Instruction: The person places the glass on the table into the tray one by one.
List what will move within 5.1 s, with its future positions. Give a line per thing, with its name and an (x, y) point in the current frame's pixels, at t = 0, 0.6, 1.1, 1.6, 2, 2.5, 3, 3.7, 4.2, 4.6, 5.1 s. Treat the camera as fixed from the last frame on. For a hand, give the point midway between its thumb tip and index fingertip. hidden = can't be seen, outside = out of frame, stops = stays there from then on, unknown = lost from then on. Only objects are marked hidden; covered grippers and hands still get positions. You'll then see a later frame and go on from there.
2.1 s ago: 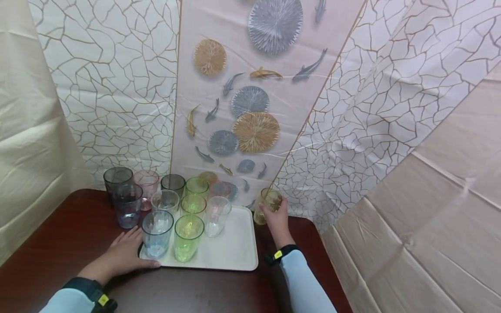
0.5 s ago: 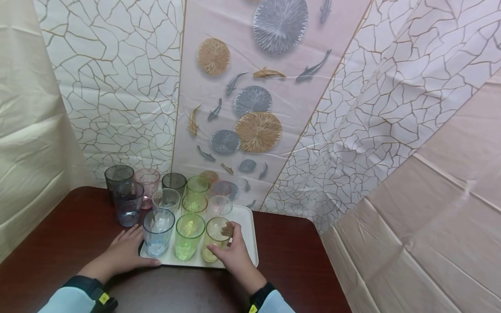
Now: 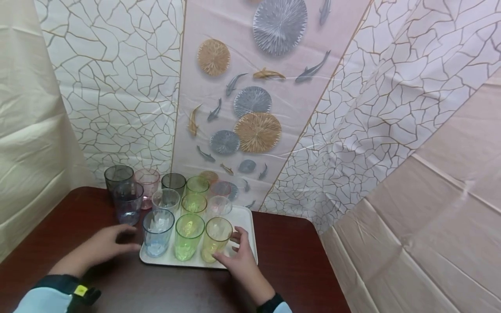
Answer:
blue translucent glass: (128, 203) (129, 204) (122, 217) (159, 264) (202, 271) (219, 269) (252, 233) (242, 199) stops
left hand: (145, 235) (131, 198) (127, 211) (161, 258) (205, 266) (192, 266) (161, 264) (160, 266) (156, 266) (155, 267) (125, 215)
right hand: (229, 237) (229, 267) (227, 272) (212, 273) (208, 268) (224, 266) (256, 229) (249, 194) (247, 197) (247, 199) (260, 219)

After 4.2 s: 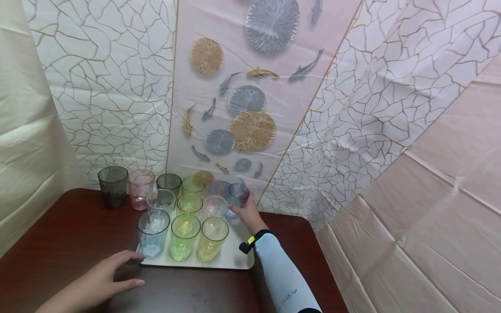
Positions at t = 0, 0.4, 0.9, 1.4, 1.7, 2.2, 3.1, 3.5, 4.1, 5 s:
dark gray translucent glass: (114, 187) (114, 187) (114, 187) (115, 186) (114, 188) (106, 214) (194, 286) (202, 287) (251, 248) (238, 219)
left hand: (152, 267) (151, 267) (120, 216) (118, 179) (118, 181) (110, 207) (192, 281) (195, 281) (165, 276) (164, 278)
right hand: (243, 196) (243, 198) (256, 218) (254, 244) (252, 255) (245, 262) (199, 284) (206, 285) (255, 241) (243, 211)

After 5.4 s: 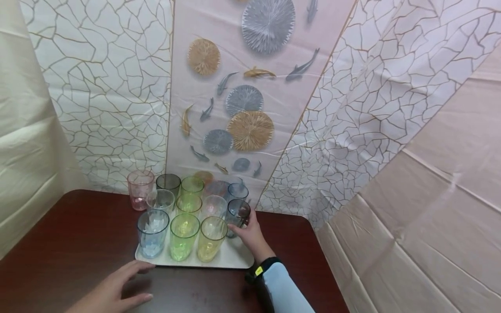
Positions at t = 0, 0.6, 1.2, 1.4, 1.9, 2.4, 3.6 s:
pink translucent glass: (140, 190) (140, 190) (139, 192) (128, 200) (108, 253) (188, 283) (243, 239)
left hand: (160, 276) (129, 190) (143, 183) (133, 190) (113, 247) (189, 279) (180, 282)
right hand: (243, 212) (256, 234) (254, 252) (253, 253) (242, 267) (210, 283) (249, 231)

